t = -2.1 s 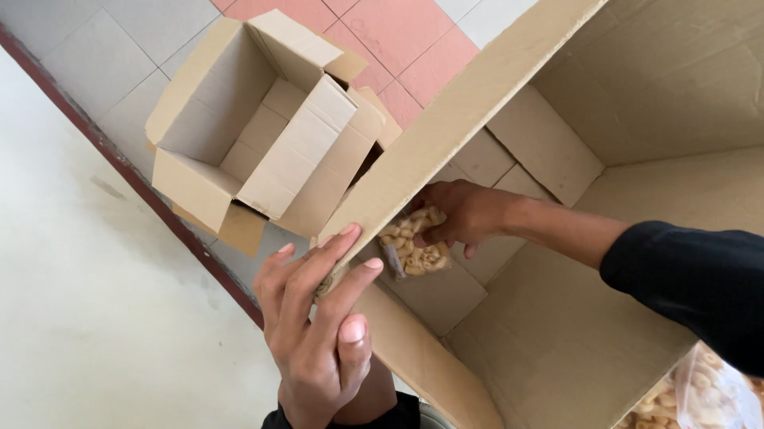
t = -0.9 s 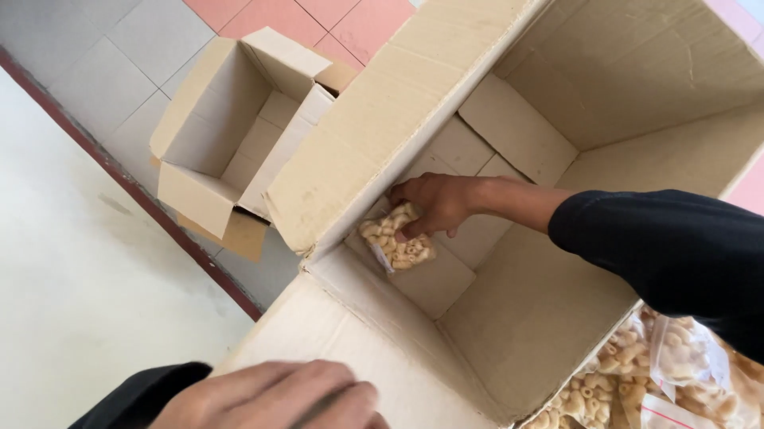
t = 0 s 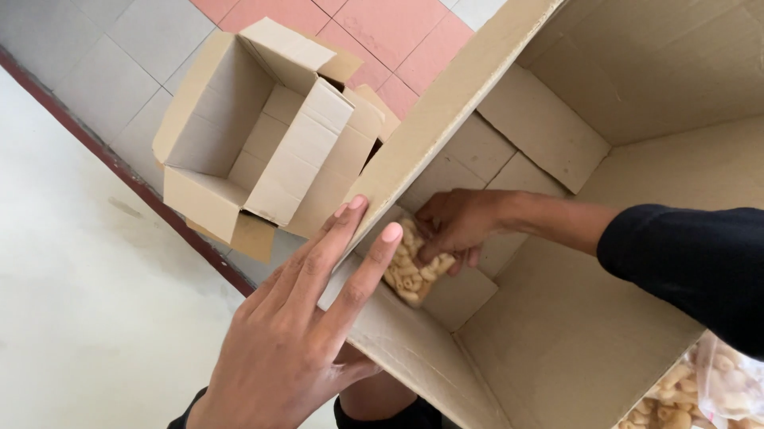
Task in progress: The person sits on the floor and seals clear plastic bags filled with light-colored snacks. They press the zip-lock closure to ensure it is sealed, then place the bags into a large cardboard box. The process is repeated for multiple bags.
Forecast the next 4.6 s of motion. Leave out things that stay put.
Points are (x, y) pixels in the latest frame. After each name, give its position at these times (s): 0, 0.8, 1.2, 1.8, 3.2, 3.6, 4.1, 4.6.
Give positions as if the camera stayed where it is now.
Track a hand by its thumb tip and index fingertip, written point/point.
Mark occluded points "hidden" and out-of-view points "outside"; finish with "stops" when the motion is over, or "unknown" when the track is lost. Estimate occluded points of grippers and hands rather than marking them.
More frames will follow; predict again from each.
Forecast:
large cardboard box: (543, 220) (539, 224) (542, 228) (546, 230) (510, 274) stops
clear zip-lock snack bag: (414, 262) (410, 254) (403, 255) (388, 248) (432, 300) stops
left hand: (387, 370)/(394, 235) (392, 352)/(394, 230) (377, 364)/(392, 233) (392, 367)/(412, 237) unknown
right hand: (417, 265)/(431, 250) (395, 247)/(390, 222) (413, 259)/(404, 199) (418, 260)/(441, 254) outside outside outside outside

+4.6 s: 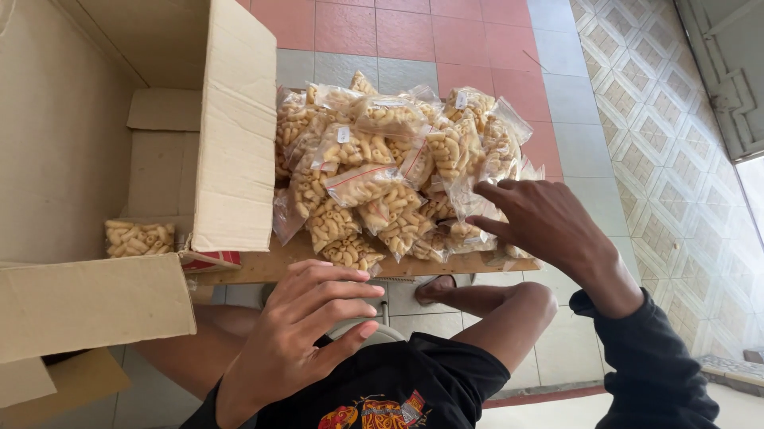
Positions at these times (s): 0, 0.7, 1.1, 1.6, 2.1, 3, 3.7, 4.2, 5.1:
clear zip-lock snack bag: (516, 226) (486, 236) (417, 285) (384, 264) (388, 274) (394, 271) (396, 280) (399, 280) (403, 301)
left hand: (375, 326)/(374, 318) (443, 307)/(417, 208) (400, 287)/(410, 270) (349, 279)/(357, 258) (389, 281)/(373, 257) (378, 267)/(380, 264) (370, 276)/(370, 279) (374, 271)/(381, 261) (385, 289)/(391, 280)
right hand: (471, 226)/(480, 192) (551, 197)/(568, 179) (444, 269)/(461, 202) (380, 290)/(391, 261) (397, 278)/(399, 261) (390, 269)/(403, 250) (389, 273)/(396, 266) (396, 286)/(405, 273) (400, 296)/(411, 277)

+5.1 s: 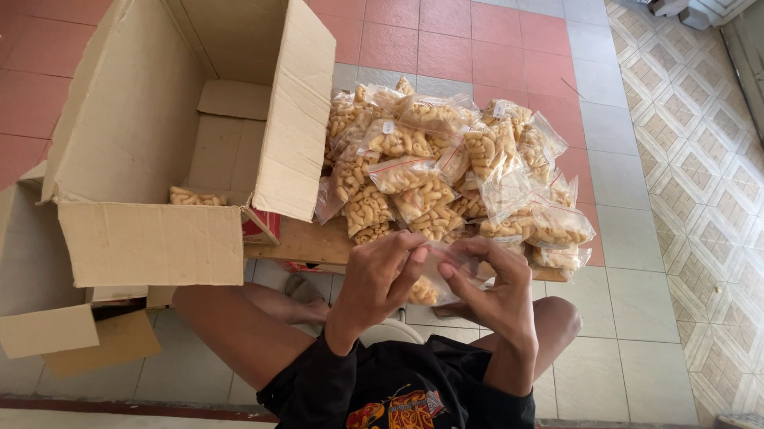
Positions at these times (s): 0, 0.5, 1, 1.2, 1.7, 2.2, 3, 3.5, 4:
clear zip-lock snack bag: (437, 274) (429, 293) (415, 305) (417, 308) (421, 308) (429, 298) (419, 307) stops
left hand: (424, 254)/(430, 250) (429, 258)/(429, 265) (424, 263)/(416, 264) (426, 257)/(423, 266) (427, 254)/(420, 270) (430, 264)/(427, 269) (431, 261)/(413, 273) (433, 261)/(427, 266) (426, 263)/(417, 275)
right hand: (435, 267)/(447, 251) (433, 266)/(439, 262) (424, 268)/(427, 271) (426, 266)/(432, 278) (438, 271)/(443, 285) (435, 276)/(440, 266) (435, 272)/(445, 293) (436, 283)/(453, 288) (428, 275)/(435, 281)

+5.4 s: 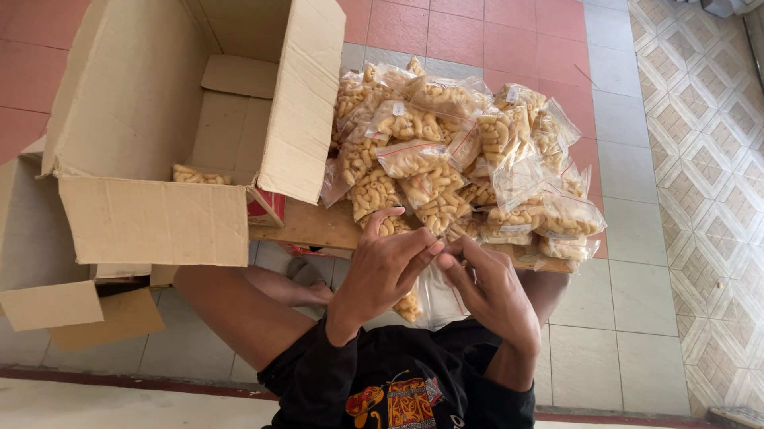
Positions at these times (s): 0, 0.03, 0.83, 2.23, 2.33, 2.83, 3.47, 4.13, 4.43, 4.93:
clear zip-lock snack bag: (425, 298) (427, 298) (429, 298) (410, 307) (410, 309) (411, 312) (402, 302) (412, 316) (404, 316) (401, 307)
left hand: (438, 248)/(432, 256) (439, 249)/(432, 257) (435, 262)/(432, 267) (434, 269)/(403, 272) (438, 274)/(398, 280) (444, 268)/(403, 282) (418, 246)/(387, 272) (436, 307)/(401, 286) (438, 268)/(397, 280) (407, 254)/(384, 271)
right hand: (439, 261)/(445, 270) (436, 264)/(443, 270) (443, 267)/(443, 277) (418, 285)/(423, 289) (417, 291)/(431, 298) (420, 294)/(440, 308) (408, 293)/(425, 303) (413, 302)/(427, 307) (412, 301)/(430, 307) (414, 310)/(440, 321)

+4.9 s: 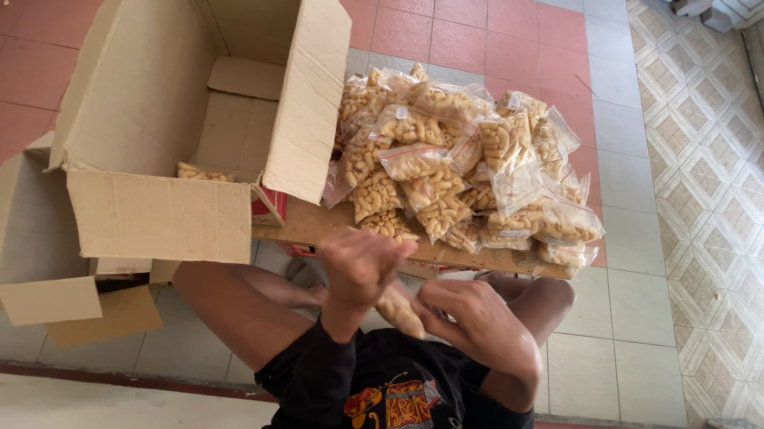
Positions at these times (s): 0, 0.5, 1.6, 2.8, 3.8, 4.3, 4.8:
clear zip-lock snack bag: (401, 306) (450, 296) (434, 310) (434, 313) (410, 315) (403, 311) (407, 299)
left hand: (407, 253)/(385, 271) (433, 276)/(438, 277) (443, 266)/(420, 281) (459, 274)/(425, 278) (451, 266)/(410, 277) (437, 256)/(404, 275) (429, 252)/(403, 268)
right hand: (413, 309)/(439, 320) (453, 285)/(471, 302) (446, 286)/(466, 301) (437, 286)/(438, 292) (422, 290)/(443, 303) (416, 293)/(435, 303) (420, 287)/(434, 300)

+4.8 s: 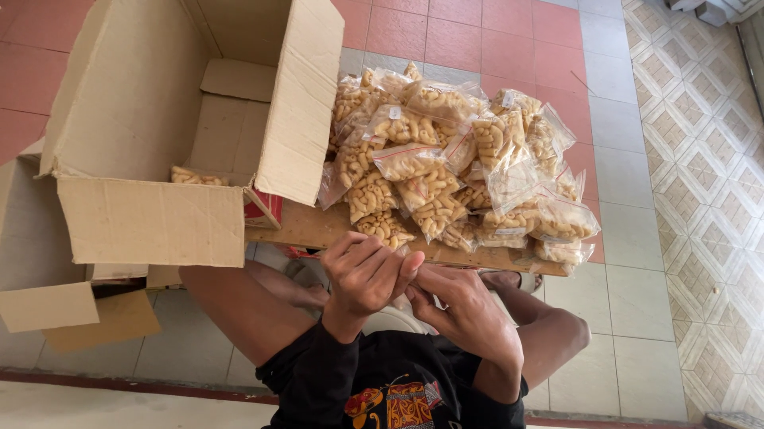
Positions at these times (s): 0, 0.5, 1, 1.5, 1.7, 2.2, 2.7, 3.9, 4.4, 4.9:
clear zip-lock snack bag: (401, 300) (394, 296) (391, 289) (381, 285) (378, 286) (370, 286) (369, 287) (353, 289) (359, 295) (386, 295)
left hand: (422, 253)/(397, 270) (405, 246)/(384, 267) (394, 242)/(378, 264) (378, 239)/(366, 260) (372, 239)/(360, 260) (359, 236)/(351, 257) (357, 237)/(345, 258) (316, 245)/(318, 268) (325, 241)/(323, 273) (355, 233)/(346, 279)
right hand: (415, 289)/(429, 301) (405, 288)/(428, 303) (399, 289)/(428, 303) (393, 292)/(421, 305) (393, 293)/(419, 306) (390, 295)/(408, 306) (383, 301)/(406, 312) (387, 314)/(405, 321) (398, 314)/(415, 324) (438, 316)/(440, 277)

